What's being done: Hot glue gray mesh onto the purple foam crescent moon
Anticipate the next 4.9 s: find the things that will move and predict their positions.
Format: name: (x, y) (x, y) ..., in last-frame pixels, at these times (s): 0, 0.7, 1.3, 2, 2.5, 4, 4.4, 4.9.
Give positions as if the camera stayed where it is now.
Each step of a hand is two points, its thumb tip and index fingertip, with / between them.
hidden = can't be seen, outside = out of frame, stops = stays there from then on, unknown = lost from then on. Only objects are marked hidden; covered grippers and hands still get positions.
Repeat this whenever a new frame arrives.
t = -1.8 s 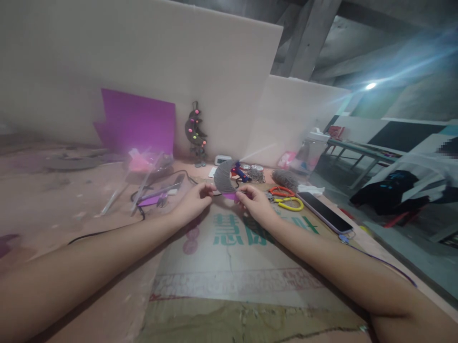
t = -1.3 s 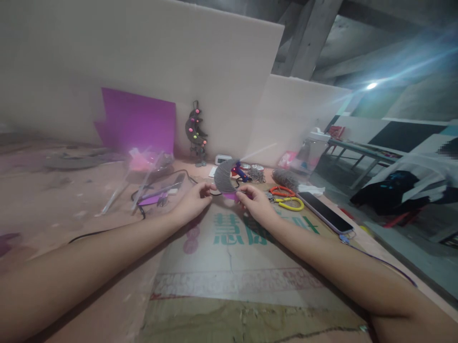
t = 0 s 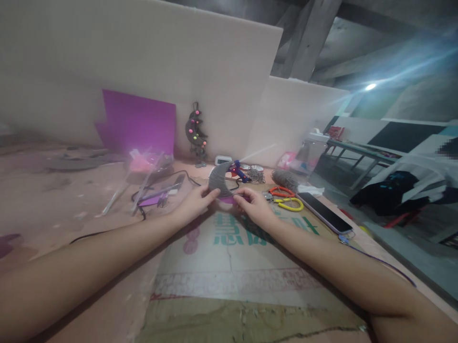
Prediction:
right hand: (234, 197)/(232, 199) (233, 197)/(233, 202) (238, 193)/(236, 198) (233, 197)/(231, 201) (241, 190)/(241, 196) (235, 197)/(234, 198) (236, 196)/(236, 202) (246, 185)/(245, 194)

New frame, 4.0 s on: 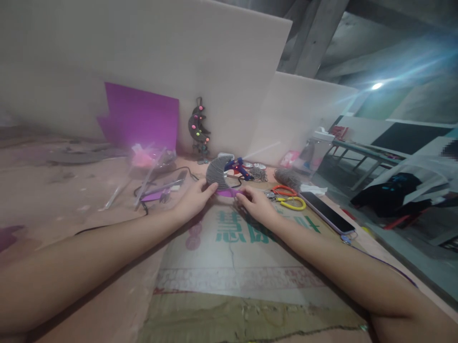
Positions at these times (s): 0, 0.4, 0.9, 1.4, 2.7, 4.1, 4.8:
gray crescent moon with purple foam base: (218, 177) (216, 179) (217, 179) (219, 181) (219, 183) (209, 182) (210, 176)
blue hot glue gun: (238, 167) (238, 167) (238, 167) (238, 167) (269, 179) (258, 186) (252, 190)
right hand: (238, 195)/(236, 196) (239, 193)/(238, 200) (249, 183)/(248, 191) (253, 184)/(254, 172) (259, 186)/(257, 185) (251, 192)/(248, 188) (248, 195)/(252, 200)

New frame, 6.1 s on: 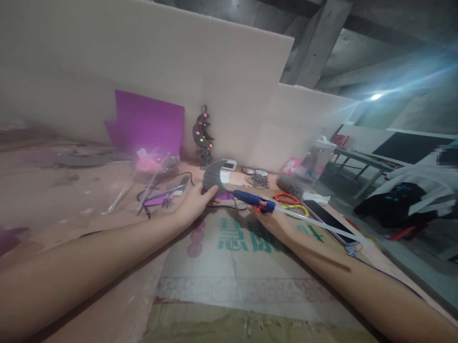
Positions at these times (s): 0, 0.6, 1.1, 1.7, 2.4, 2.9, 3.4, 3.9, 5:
gray crescent moon with purple foam base: (214, 181) (214, 181) (214, 181) (215, 183) (216, 184) (218, 185) (218, 185) (218, 185) (223, 192)
blue hot glue gun: (253, 200) (254, 200) (254, 199) (261, 191) (245, 169) (239, 172) stops
left hand: (219, 187)/(216, 188) (219, 187)/(217, 188) (219, 187)/(217, 189) (220, 187)/(216, 192) (221, 189)/(216, 195) (222, 190)/(220, 194) (222, 190)/(219, 194) (222, 189)/(221, 194) (226, 195)/(220, 202)
right hand: (249, 204)/(248, 203) (248, 202)/(247, 199) (249, 203)/(252, 206) (257, 195)/(256, 206) (243, 174)/(244, 175) (239, 179)/(241, 177) (244, 185)/(242, 184) (235, 204)/(234, 193) (247, 195)/(242, 193)

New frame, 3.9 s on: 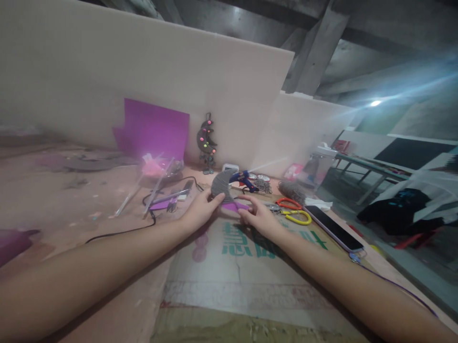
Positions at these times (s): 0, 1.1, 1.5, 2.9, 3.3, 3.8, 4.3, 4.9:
gray crescent moon with purple foam base: (222, 190) (226, 197) stops
left hand: (225, 194)/(224, 199) (230, 200)/(223, 207) (230, 201)/(224, 206) (230, 200)/(224, 207) (231, 202)/(225, 208) (231, 204)/(226, 208) (229, 200)/(225, 205) (229, 200)/(226, 205)
right hand: (238, 209)/(236, 198) (250, 200)/(244, 198) (240, 211)/(235, 202) (243, 205)/(245, 211) (239, 210)/(243, 221) (239, 210)/(242, 220) (251, 197)/(245, 199) (248, 198)/(248, 204)

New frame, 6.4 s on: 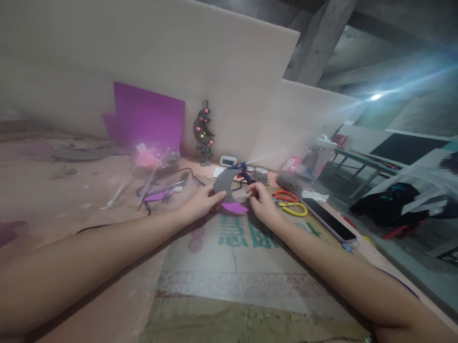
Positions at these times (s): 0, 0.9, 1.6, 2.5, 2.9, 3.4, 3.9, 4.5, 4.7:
gray crescent moon with purple foam base: (225, 190) (222, 186) (223, 181) (229, 179) (228, 178) (223, 184) (225, 185) (230, 191) (229, 190)
left hand: (228, 193)/(224, 199) (225, 189)/(220, 196) (226, 190)/(223, 193) (226, 196)/(225, 193) (226, 194)/(226, 192) (229, 191)/(226, 189) (227, 192)/(227, 194) (230, 198)/(230, 199) (230, 196)/(229, 198)
right hand: (254, 198)/(247, 194) (244, 196)/(242, 196) (243, 195)/(243, 204) (246, 192)/(247, 200) (245, 193)/(244, 201) (239, 201)/(237, 201) (239, 201)/(236, 203) (238, 201)/(239, 208) (241, 198)/(239, 206)

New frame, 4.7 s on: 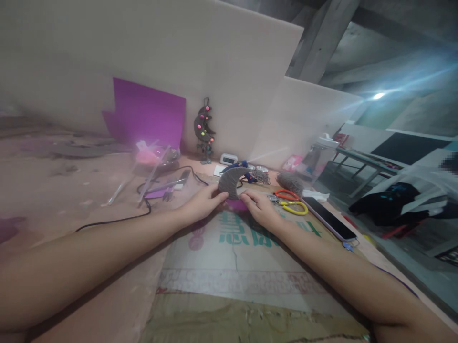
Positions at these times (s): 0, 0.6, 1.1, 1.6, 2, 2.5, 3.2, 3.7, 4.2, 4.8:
gray crescent moon with purple foam base: (230, 188) (226, 183) (227, 185) (228, 186) (228, 186) (226, 181) (213, 187) (223, 194) (225, 190) (223, 187)
left hand: (230, 195)/(229, 197) (228, 190)/(224, 194) (229, 191)/(226, 195) (229, 193)/(226, 197) (229, 192)/(226, 196) (228, 188)/(224, 190) (226, 186)/(220, 196) (232, 199)/(220, 208) (230, 196)/(226, 205) (229, 192)/(224, 206)
right hand: (241, 196)/(239, 204) (247, 195)/(240, 193) (246, 196)/(240, 192) (248, 196)/(240, 193) (247, 196)/(239, 193) (238, 199)/(239, 203) (233, 212)/(232, 206) (238, 200)/(235, 203) (241, 193)/(241, 204) (247, 196)/(244, 193)

